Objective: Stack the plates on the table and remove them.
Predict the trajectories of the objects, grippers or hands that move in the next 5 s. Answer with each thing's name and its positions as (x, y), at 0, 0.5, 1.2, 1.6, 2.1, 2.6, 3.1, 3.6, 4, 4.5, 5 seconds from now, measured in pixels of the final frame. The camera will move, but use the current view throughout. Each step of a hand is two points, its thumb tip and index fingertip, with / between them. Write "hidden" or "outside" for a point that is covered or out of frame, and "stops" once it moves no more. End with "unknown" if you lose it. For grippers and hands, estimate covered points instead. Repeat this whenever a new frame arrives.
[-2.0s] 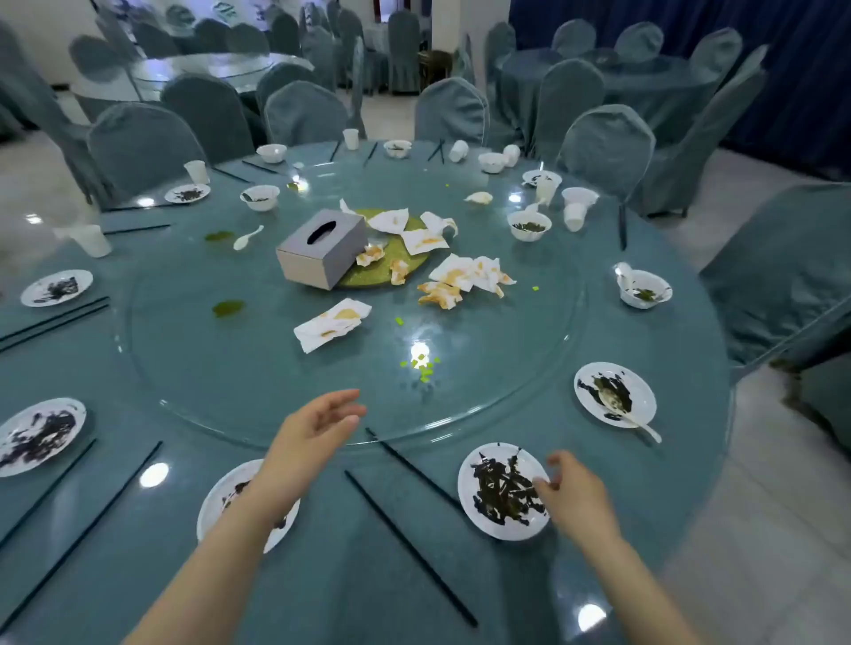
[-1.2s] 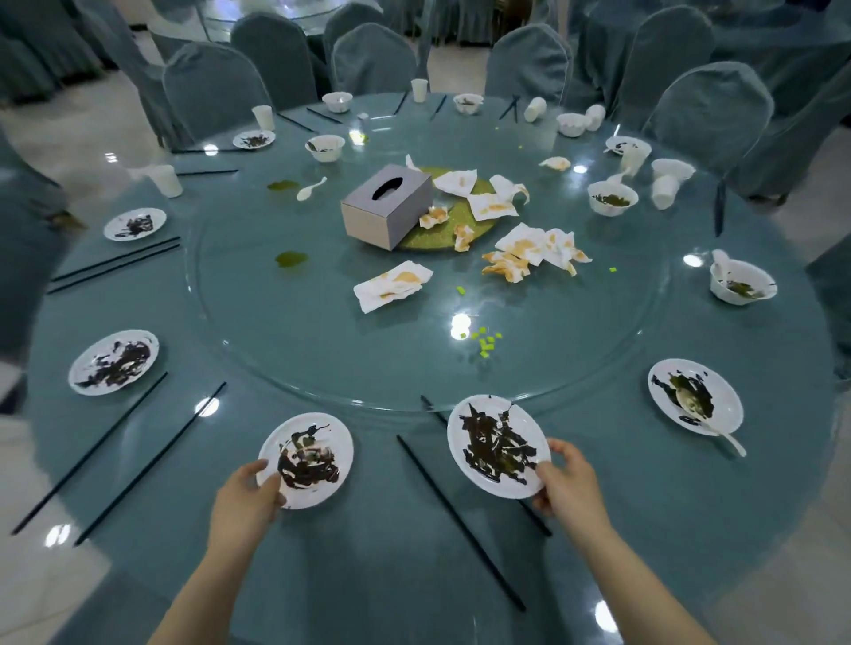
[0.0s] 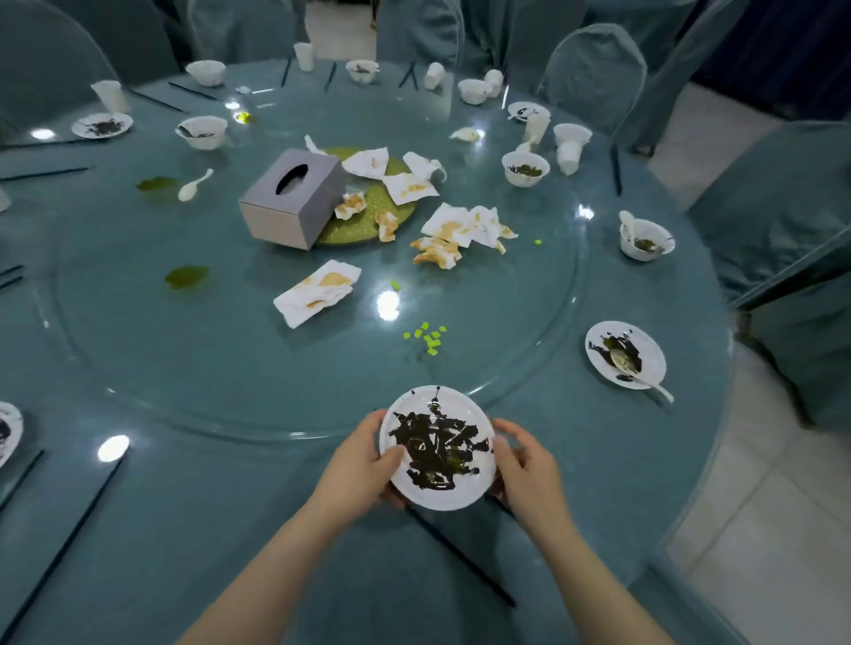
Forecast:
small white plate with dark scraps: (437, 447) (504, 405) (477, 386) (442, 378) hidden hidden hidden hidden hidden hidden hidden
small white plate with dark scraps: (625, 354) (626, 354) (578, 363) (491, 386) (413, 435) (298, 548) outside outside outside outside outside
small white plate with dark scraps: (7, 432) (7, 432) (7, 432) (7, 432) (7, 432) (7, 432) (7, 432) (7, 432) (7, 432) outside outside
white soup spoon: (638, 374) (631, 366) (596, 350) (505, 367) (448, 411) (377, 476) (381, 496) (381, 496) hidden hidden hidden
left hand: (399, 447)/(407, 418) (477, 395)/(481, 375) (455, 378)/(454, 365) (452, 382)/(450, 370) (387, 451)/(385, 428) (268, 593)/(251, 567) outside outside outside outside outside
right hand: (493, 440)/(487, 427) (640, 379)/(656, 366) (621, 370)/(608, 361) (534, 379)/(521, 371) (494, 420)/(473, 406) (412, 483)/(406, 496) (333, 566)/(329, 542) outside (9, 542)/(26, 528) outside/(40, 448) outside

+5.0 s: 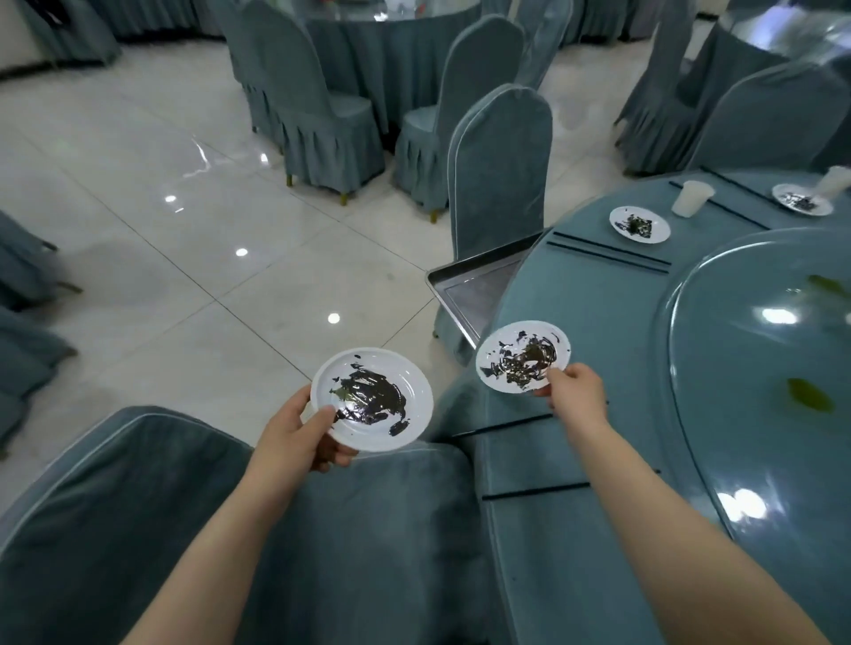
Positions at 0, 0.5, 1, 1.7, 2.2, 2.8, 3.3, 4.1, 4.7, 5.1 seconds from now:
small white plate with dark scraps: (372, 399) outside outside hidden hidden hidden hidden hidden hidden hidden
small white plate with dark scraps: (523, 356) (130, 422) outside outside (55, 145) (277, 63) (404, 42) (590, 25) (696, 51) (779, 68)
left hand: (331, 406)/(342, 388) outside outside outside outside (241, 48)/(252, 34) (383, 29)/(394, 20) (581, 21)/(591, 11) (694, 52)/(708, 47) (776, 67)/(794, 66)
right hand: (550, 376)/(545, 378) (155, 469)/(152, 481) outside outside (110, 168)/(105, 166) (321, 82)/(318, 81) (415, 59)/(414, 58) (597, 68)/(597, 67) (671, 110)/(672, 112) (724, 141)/(726, 144)

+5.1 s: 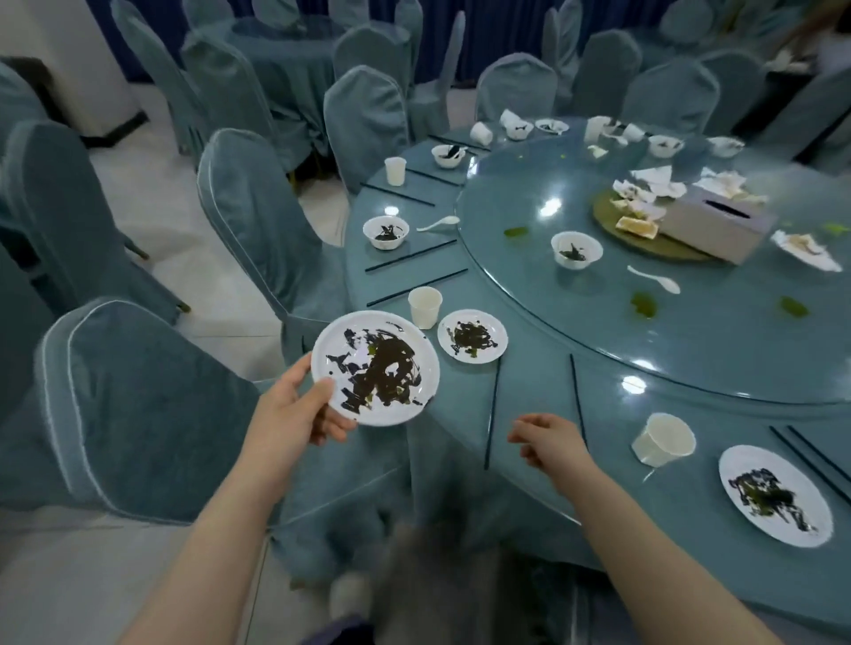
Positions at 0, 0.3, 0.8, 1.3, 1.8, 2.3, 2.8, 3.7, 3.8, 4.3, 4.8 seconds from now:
small white plate with dark scraps: (375, 368) (358, 289) (362, 280) (490, 274) (631, 305) (645, 329) (504, 316) outside outside outside hidden
small white plate with dark scraps: (472, 336) (472, 336) (469, 338) (619, 330) (785, 490) (775, 488) (704, 391) (98, 338) (35, 354) outside outside
left hand: (328, 379)/(330, 347) (321, 294)/(325, 270) (330, 282)/(338, 269) (454, 272)/(467, 260) (592, 296)/(610, 287) (610, 317)/(627, 310) (467, 315)/(479, 303) outside outside outside outside
right hand: (516, 429)/(514, 425) (488, 375)/(491, 380) (491, 354)/(499, 355) (644, 369)/(658, 367) (805, 538)/(808, 547) (800, 530)/(800, 536) (733, 432)/(744, 429) (133, 334)/(139, 326) (66, 341)/(73, 331) outside outside

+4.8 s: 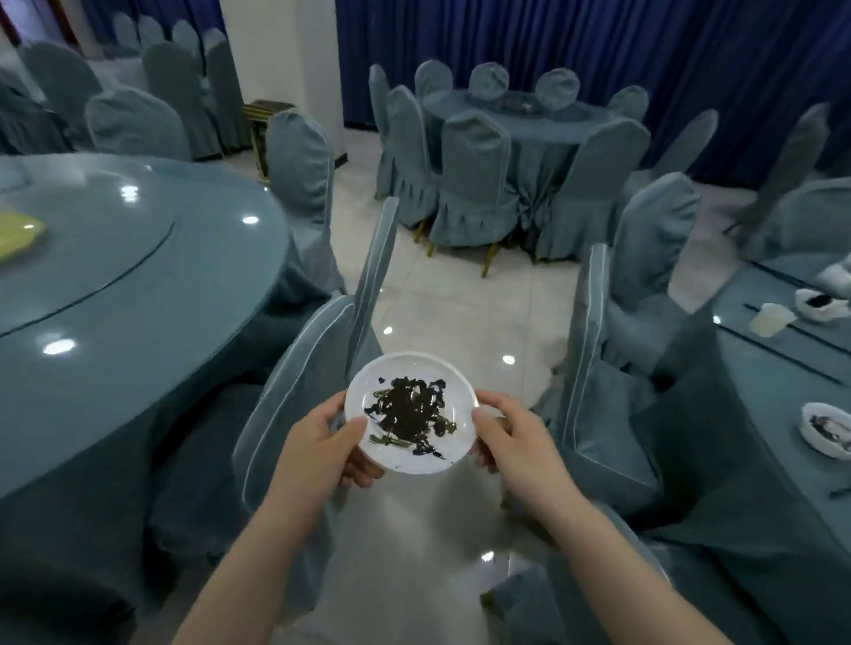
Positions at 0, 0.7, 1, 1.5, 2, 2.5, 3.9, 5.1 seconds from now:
small white plate with dark scraps: (411, 412) (545, 221) (574, 182) (593, 126) (664, 111) (712, 122) outside outside
left hand: (362, 419)/(373, 390) (513, 222)/(526, 215) (547, 184)/(557, 178) (574, 131)/(583, 124) (646, 113)/(655, 113) (702, 118)/(709, 120) outside outside
right hand: (474, 412)/(465, 396) (675, 287)/(667, 282) (660, 234)/(654, 229) (646, 162)/(641, 159) (691, 138)/(689, 135) (727, 132)/(717, 130) outside outside

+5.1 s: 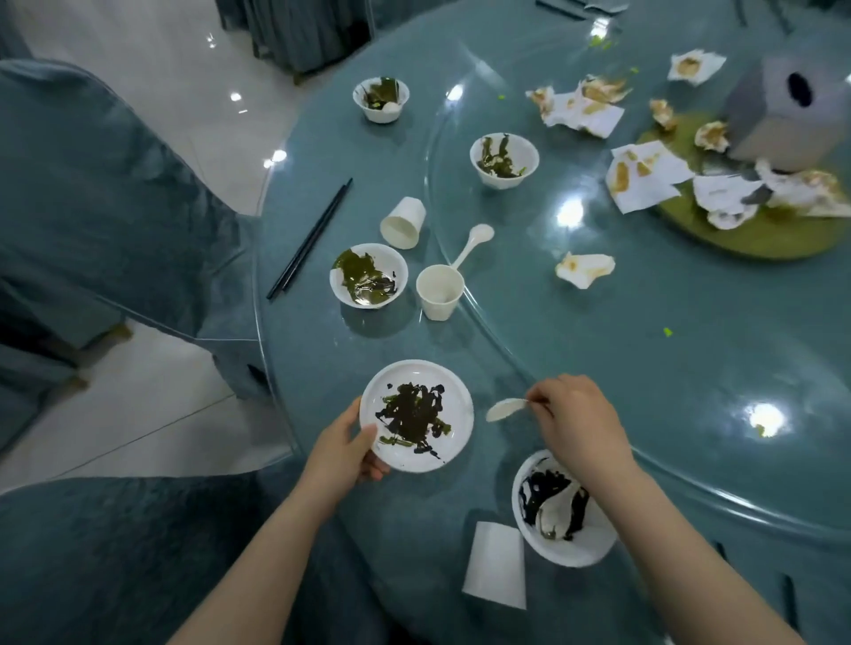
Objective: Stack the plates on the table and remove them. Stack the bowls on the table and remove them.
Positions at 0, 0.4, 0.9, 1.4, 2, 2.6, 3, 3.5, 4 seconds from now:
white soup spoon: (511, 407) (565, 502) (550, 514) (537, 430) (495, 247) (473, 227) (478, 233) (485, 237) (491, 247)
white soup spoon: (558, 509) (558, 509) (544, 520) (537, 432) (496, 249) (473, 229) (478, 234) (485, 239) (490, 248)
white soup spoon: (472, 243) (472, 243) (472, 243) (472, 243) (472, 243) (459, 265) (479, 235) (487, 240) (491, 250)
left hand: (373, 425)/(378, 395) (371, 424)/(363, 395) (352, 452)/(369, 456) (301, 443)/(324, 447) (318, 358)/(321, 332) (353, 383)/(312, 331) (352, 383)/(311, 332) (349, 385)/(313, 332) (349, 406)/(339, 366)
right hand: (535, 399)/(529, 402) (616, 533)/(593, 514) (622, 564)/(603, 547) (544, 451)/(545, 471) (492, 242)/(504, 271) (460, 236)/(490, 233) (490, 243)/(492, 225) (492, 255)/(511, 222) (555, 410)/(553, 388)

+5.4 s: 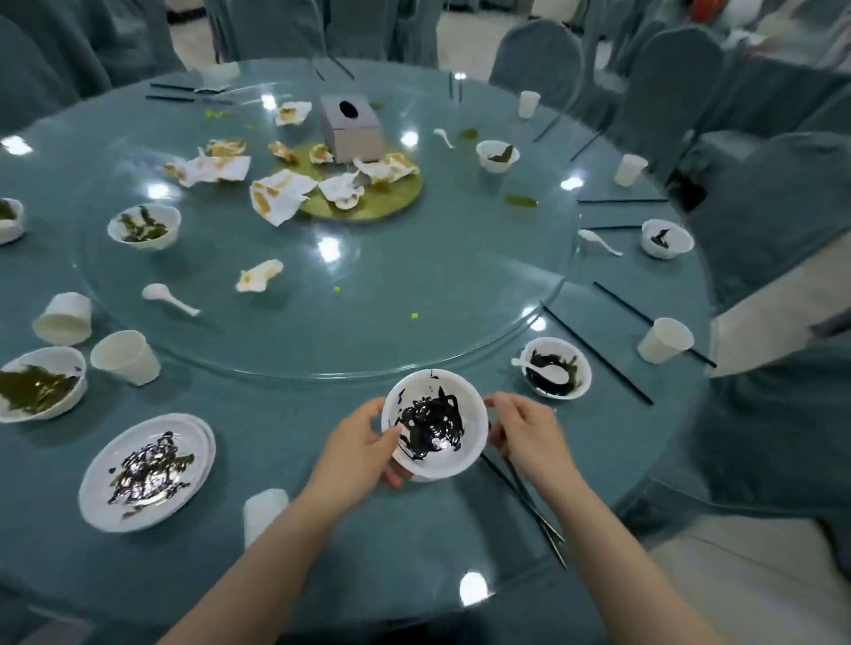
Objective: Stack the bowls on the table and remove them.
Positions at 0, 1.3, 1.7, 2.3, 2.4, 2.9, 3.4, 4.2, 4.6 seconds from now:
small white bowl with dark scraps: (433, 423) (402, 390) (353, 433) hidden hidden hidden hidden hidden hidden
small white bowl with dark scraps: (555, 368) (519, 364) (406, 431) outside outside outside outside outside outside
white soup spoon: (543, 370) (553, 393) (474, 462) outside outside outside outside outside outside
left hand: (396, 430)/(406, 409) (382, 376)/(389, 360) (319, 461)/(327, 429) outside outside outside outside outside outside
right hand: (495, 398)/(484, 421) (546, 380)/(541, 379) (451, 434)/(448, 443) outside outside outside outside outside outside

